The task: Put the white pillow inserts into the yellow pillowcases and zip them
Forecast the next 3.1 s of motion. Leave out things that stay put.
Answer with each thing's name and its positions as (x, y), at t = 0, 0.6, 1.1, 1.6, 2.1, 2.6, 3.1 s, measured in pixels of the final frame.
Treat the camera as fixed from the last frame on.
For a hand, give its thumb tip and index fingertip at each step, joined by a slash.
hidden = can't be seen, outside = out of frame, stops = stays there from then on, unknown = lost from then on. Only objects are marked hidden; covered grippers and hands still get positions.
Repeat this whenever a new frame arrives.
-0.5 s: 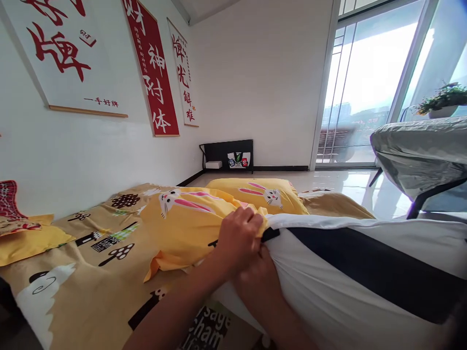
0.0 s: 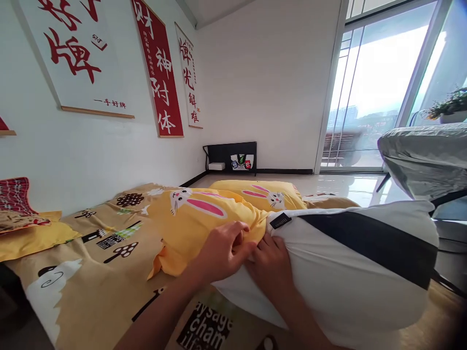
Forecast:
white pillow insert with black stripe: (328, 267) (332, 279) (304, 284) (295, 287) (305, 318) (319, 317) (351, 293)
yellow rabbit-print pillowcase: (201, 226) (201, 235) (186, 259) (180, 261) (187, 276) (187, 283) (193, 280)
left hand: (252, 241)/(249, 236) (161, 200)/(163, 206) (135, 229)/(138, 235) (105, 272)/(106, 266) (91, 285)/(100, 274) (82, 261)/(80, 280) (105, 227)/(110, 231)
right hand: (250, 246)/(245, 249) (256, 266)/(259, 284) (163, 229)/(168, 211) (173, 216)/(185, 216) (212, 217)/(212, 224) (214, 225)/(215, 231) (214, 218)/(233, 229)

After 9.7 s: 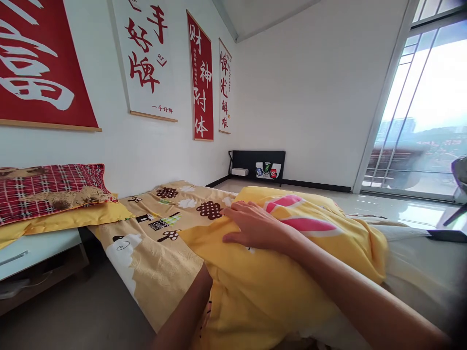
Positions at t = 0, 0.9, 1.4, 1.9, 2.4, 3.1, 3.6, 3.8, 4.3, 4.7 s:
white pillow insert with black stripe: (412, 267) (414, 270) (424, 281) (394, 298) (418, 274) (392, 308) (403, 314) (423, 310) (431, 313) (451, 316)
yellow rabbit-print pillowcase: (281, 272) (278, 272) (282, 273) (245, 255) (245, 264) (254, 271) (260, 276) (267, 266) (266, 237) (263, 241)
right hand: (223, 239)/(224, 222) (232, 246)/(238, 239) (230, 226)/(229, 227) (285, 198)/(277, 191) (254, 203)/(243, 204) (292, 218)/(310, 220) (301, 218)/(319, 218) (324, 224)/(343, 226) (330, 193)/(349, 205) (371, 198)/(382, 205)

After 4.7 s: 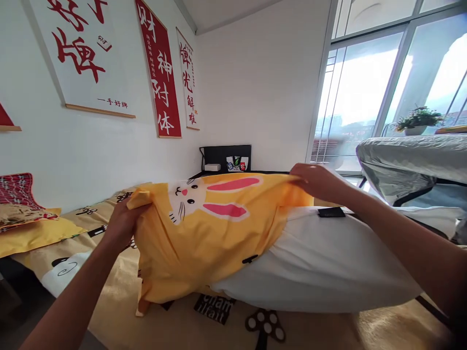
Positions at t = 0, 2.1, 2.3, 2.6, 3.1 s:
white pillow insert with black stripe: (328, 258) hidden (283, 261) (271, 254) (276, 257)
yellow rabbit-print pillowcase: (208, 231) hidden (167, 256) (166, 249) (171, 254)

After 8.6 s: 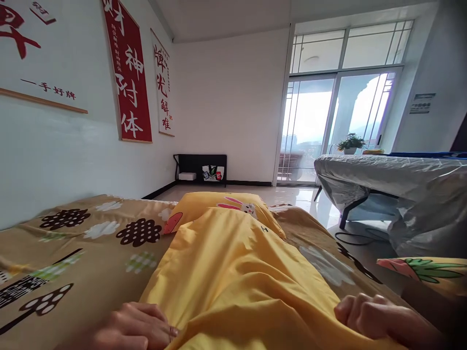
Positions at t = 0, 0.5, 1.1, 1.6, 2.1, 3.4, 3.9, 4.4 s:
white pillow insert with black stripe: hidden (245, 330) (245, 330) (245, 330) (245, 307) hidden (256, 264) (230, 255)
yellow rabbit-print pillowcase: hidden hidden (240, 255) (232, 246) (232, 248) hidden (231, 219) (230, 239)

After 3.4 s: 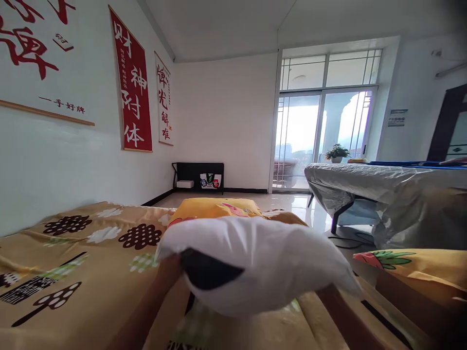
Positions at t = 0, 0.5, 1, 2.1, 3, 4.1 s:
white pillow insert with black stripe: hidden (234, 220) (221, 221) (216, 235) (228, 235) (264, 230)
yellow rabbit-print pillowcase: hidden (226, 214) (225, 229) (225, 229) (225, 229) hidden

